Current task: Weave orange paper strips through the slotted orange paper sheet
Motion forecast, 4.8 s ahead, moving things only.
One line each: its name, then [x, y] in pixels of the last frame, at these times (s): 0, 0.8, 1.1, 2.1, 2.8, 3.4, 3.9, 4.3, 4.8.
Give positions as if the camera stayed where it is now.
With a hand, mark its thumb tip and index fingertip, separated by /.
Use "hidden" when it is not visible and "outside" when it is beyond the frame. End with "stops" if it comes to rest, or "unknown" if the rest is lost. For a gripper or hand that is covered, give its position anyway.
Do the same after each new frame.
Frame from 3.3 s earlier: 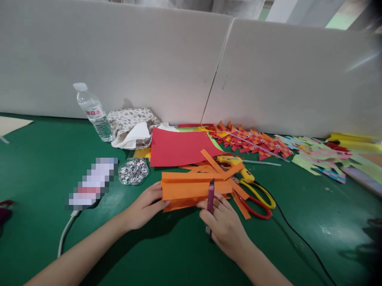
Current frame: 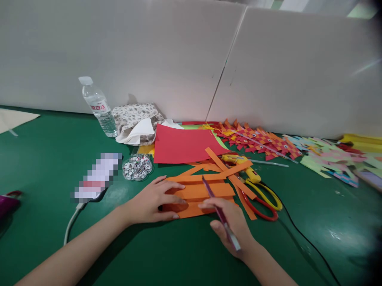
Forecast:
folded orange paper sheet: [200, 199] [200, 200] [200, 201] [199, 202] [199, 202] [207, 197] stops
pink craft knife: [221, 214] [220, 200] [213, 201] [205, 205] [205, 205] [210, 201] [208, 200] [201, 206] [200, 205]
left hand: [176, 216]/[187, 205] [177, 219]/[187, 207] [179, 221]/[189, 209] [169, 229]/[184, 210] [173, 218]/[184, 210] [175, 197]/[170, 197] [173, 208]/[170, 205] [168, 206]/[176, 204] [163, 206]/[167, 208]
right hand: [211, 222]/[204, 205] [208, 197]/[205, 204] [202, 197]/[203, 207] [193, 203]/[198, 210] [194, 203]/[199, 210] [200, 196]/[204, 204] [201, 199]/[200, 202] [194, 206]/[193, 208] [193, 205]/[191, 207]

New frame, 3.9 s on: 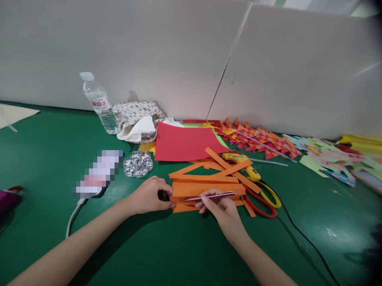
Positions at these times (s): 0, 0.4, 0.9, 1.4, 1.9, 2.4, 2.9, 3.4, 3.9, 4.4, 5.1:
pink craft knife: [209, 197] [202, 203] [201, 202] [200, 202] [201, 201] [211, 199] [202, 202] [212, 199] [205, 202] stops
left hand: [174, 205]/[171, 202] [169, 203]/[177, 200] [164, 203]/[168, 204] [173, 207]/[172, 203] [176, 208]/[168, 203] stops
right hand: [203, 195]/[201, 199] [196, 203]/[194, 204] [195, 202]/[192, 203] [194, 202]/[192, 204] [195, 201]/[194, 204] [203, 197]/[204, 202] [196, 202]/[195, 204] [203, 197]/[205, 203] [198, 200]/[199, 205] stops

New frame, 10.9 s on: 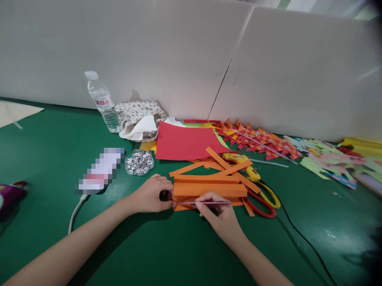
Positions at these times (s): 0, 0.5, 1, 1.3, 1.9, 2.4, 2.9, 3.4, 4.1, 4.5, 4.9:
left hand: [175, 203]/[170, 201] [175, 204]/[169, 202] [174, 201]/[166, 199] [173, 203]/[168, 201] [165, 199]/[166, 201] [169, 201]/[167, 200] stops

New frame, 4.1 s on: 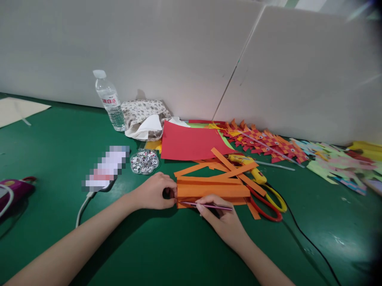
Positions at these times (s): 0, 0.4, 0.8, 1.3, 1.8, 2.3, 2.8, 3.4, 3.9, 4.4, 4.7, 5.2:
folded orange paper sheet: [212, 191] [212, 192] [212, 192] [212, 191] [212, 192] [212, 191] [213, 192] [212, 151] [239, 182] [233, 191] [213, 185] [207, 196]
pink craft knife: [207, 206] [211, 205] [216, 204] [220, 201] [216, 201] [232, 198] [252, 197] [240, 218] [234, 221] [228, 221] [221, 223] [235, 207]
left hand: [174, 199]/[172, 201] [173, 199]/[172, 200] [173, 200]/[172, 201] [181, 202]/[172, 199] [182, 201]/[172, 200] [184, 201]/[172, 200] [184, 200]/[173, 200] [184, 183]/[181, 186] [199, 204]/[201, 209] [194, 193]/[192, 198] [187, 183]/[184, 188] [179, 189]/[172, 189]
right hand: [198, 205]/[197, 207] [202, 204]/[202, 210] [207, 201]/[207, 206] [212, 198]/[212, 204] [209, 199]/[208, 204] [223, 195]/[223, 200] [241, 193]/[242, 197] [220, 212]/[223, 212] [202, 207]/[202, 204] [199, 217]/[209, 217] [212, 224]/[203, 237] [238, 194]/[234, 205]

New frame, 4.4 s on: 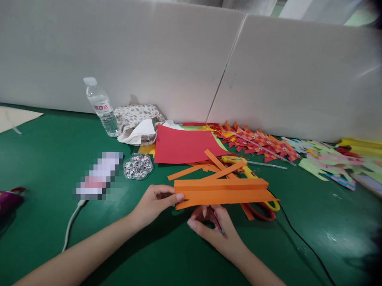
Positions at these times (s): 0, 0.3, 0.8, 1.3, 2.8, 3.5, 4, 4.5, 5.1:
folded orange paper sheet: [222, 192] [204, 188] [198, 198] [200, 196] [199, 195] [199, 195] [198, 196] [198, 195] [204, 189]
pink craft knife: [217, 222] [210, 226] [224, 208] [216, 208] [214, 203] [209, 201] [206, 203] [208, 203] [211, 205]
left hand: [184, 196]/[183, 201] [177, 186]/[175, 191] [170, 193]/[163, 193] [176, 208]/[185, 193] [167, 197]/[185, 198] [173, 217]/[185, 193] [172, 216]/[185, 193] [171, 196]/[158, 194] [173, 203]/[164, 188]
right hand: [190, 221]/[199, 220] [200, 226]/[193, 240] [226, 196]/[223, 207] [209, 202]/[212, 208] [207, 197]/[214, 203] [204, 196]/[209, 202] [198, 198]/[204, 205] [202, 197]/[208, 204] [204, 199]/[211, 205]

